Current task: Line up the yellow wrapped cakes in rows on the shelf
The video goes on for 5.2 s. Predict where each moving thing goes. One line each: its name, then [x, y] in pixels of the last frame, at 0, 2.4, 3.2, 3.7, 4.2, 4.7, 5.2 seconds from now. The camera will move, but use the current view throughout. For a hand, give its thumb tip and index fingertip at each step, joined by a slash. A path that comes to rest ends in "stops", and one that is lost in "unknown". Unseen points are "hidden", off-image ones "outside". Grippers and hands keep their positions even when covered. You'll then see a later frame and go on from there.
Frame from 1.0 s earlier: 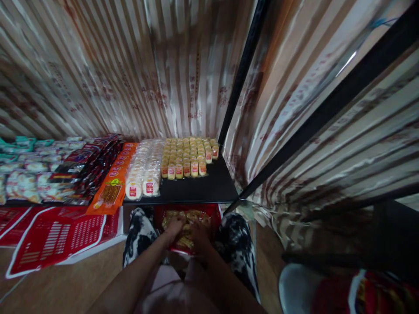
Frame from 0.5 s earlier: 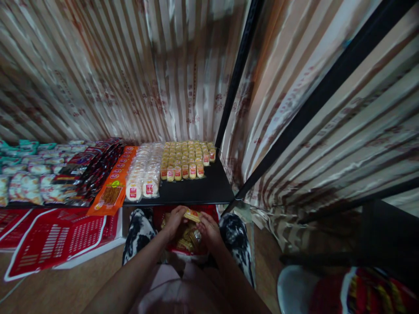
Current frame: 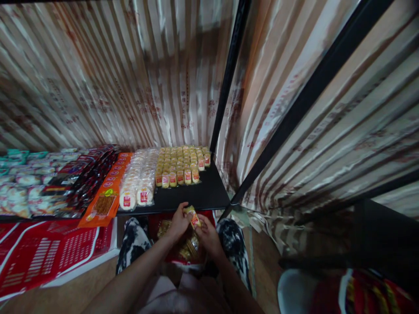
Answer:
yellow wrapped cake: [193, 218] [202, 168] stops
yellow wrapped cake: hidden hidden hidden hidden hidden [181, 224] [195, 217]
left hand: [190, 213]/[189, 204] [213, 198]/[212, 191] [170, 229]/[172, 229] [169, 233]/[170, 235] [172, 228]/[174, 225] [178, 220]/[182, 218] [194, 218]/[194, 214]
right hand: [196, 224]/[195, 215] [210, 193]/[206, 185] [183, 236]/[178, 233] [176, 239]/[172, 239] unknown

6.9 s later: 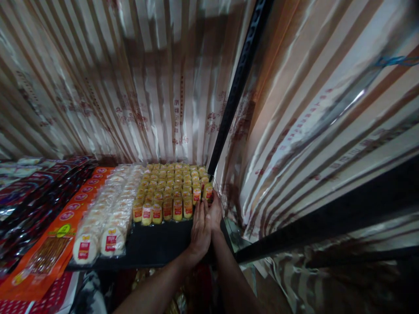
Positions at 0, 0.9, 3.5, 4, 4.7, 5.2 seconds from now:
yellow wrapped cake: hidden hidden hidden [162, 305] [182, 307] [189, 294]

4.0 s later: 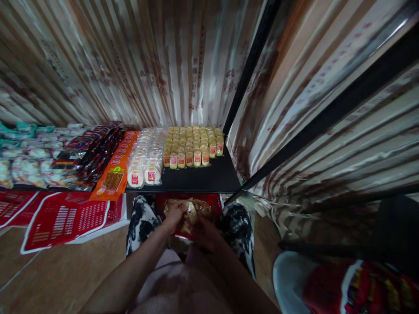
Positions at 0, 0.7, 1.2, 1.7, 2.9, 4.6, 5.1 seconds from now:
yellow wrapped cake: [191, 212] [206, 207] [211, 201] [218, 186] [215, 155] stops
left hand: [190, 204]/[189, 205] [198, 205]/[201, 198] [209, 208]/[203, 204] [218, 193]/[214, 191] [217, 166]/[217, 160] [183, 218]/[186, 218] [184, 220]/[188, 218]
right hand: [198, 212]/[191, 215] [213, 212]/[212, 203] [218, 200]/[221, 191] [220, 188]/[222, 183] [219, 157]/[220, 150] [190, 220]/[186, 221] unknown

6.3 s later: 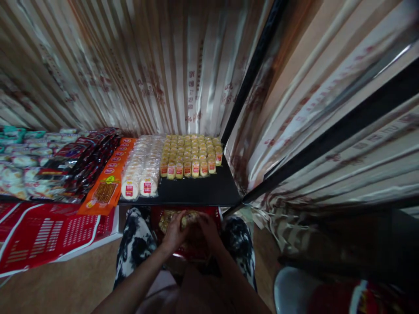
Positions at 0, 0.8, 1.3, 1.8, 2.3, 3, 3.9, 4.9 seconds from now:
yellow wrapped cake: [189, 219] [198, 212] [200, 210] [207, 197] [223, 173] [221, 164] stops
left hand: [187, 227]/[188, 212] [192, 210]/[192, 210] [201, 208]/[194, 200] [208, 193]/[207, 186] [218, 178]/[220, 171] [217, 175]/[218, 169] [204, 208]/[212, 208] unknown
right hand: [198, 216]/[197, 214] [210, 212]/[206, 210] [211, 214]/[210, 209] [210, 207]/[212, 193] [222, 178]/[228, 172] [225, 166]/[225, 162] [221, 193]/[221, 186] [192, 235]/[190, 232]

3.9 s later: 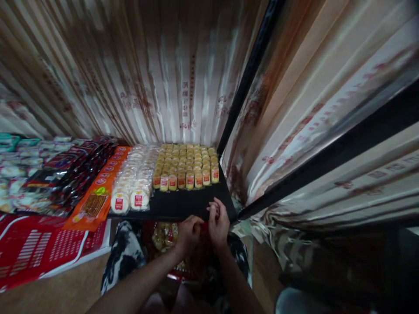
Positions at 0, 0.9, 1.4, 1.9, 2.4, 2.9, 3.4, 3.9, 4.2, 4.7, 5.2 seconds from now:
yellow wrapped cake: hidden hidden hidden [183, 241] [185, 238] [184, 231] [191, 221] [205, 205] [216, 192] [216, 181] [214, 179]
right hand: [213, 209]/[214, 200] [184, 252]/[182, 248] [186, 246]/[182, 245] [187, 243]/[183, 237] [191, 233]/[191, 229] [193, 229]/[191, 230] [199, 227]/[200, 216] [209, 214]/[210, 203] [217, 199]/[221, 191] [217, 185]/[222, 179] [217, 188]/[218, 178]

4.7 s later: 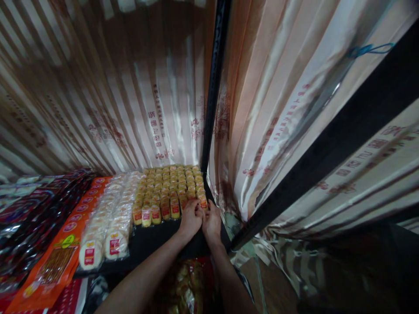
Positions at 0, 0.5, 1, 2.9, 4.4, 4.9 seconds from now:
yellow wrapped cake: hidden hidden hidden hidden [188, 225] [197, 184]
left hand: [199, 210]/[203, 202] [201, 213]/[208, 209] [201, 217]/[209, 213] [166, 310]/[172, 306] [188, 228]/[185, 224] [194, 184]/[194, 176]

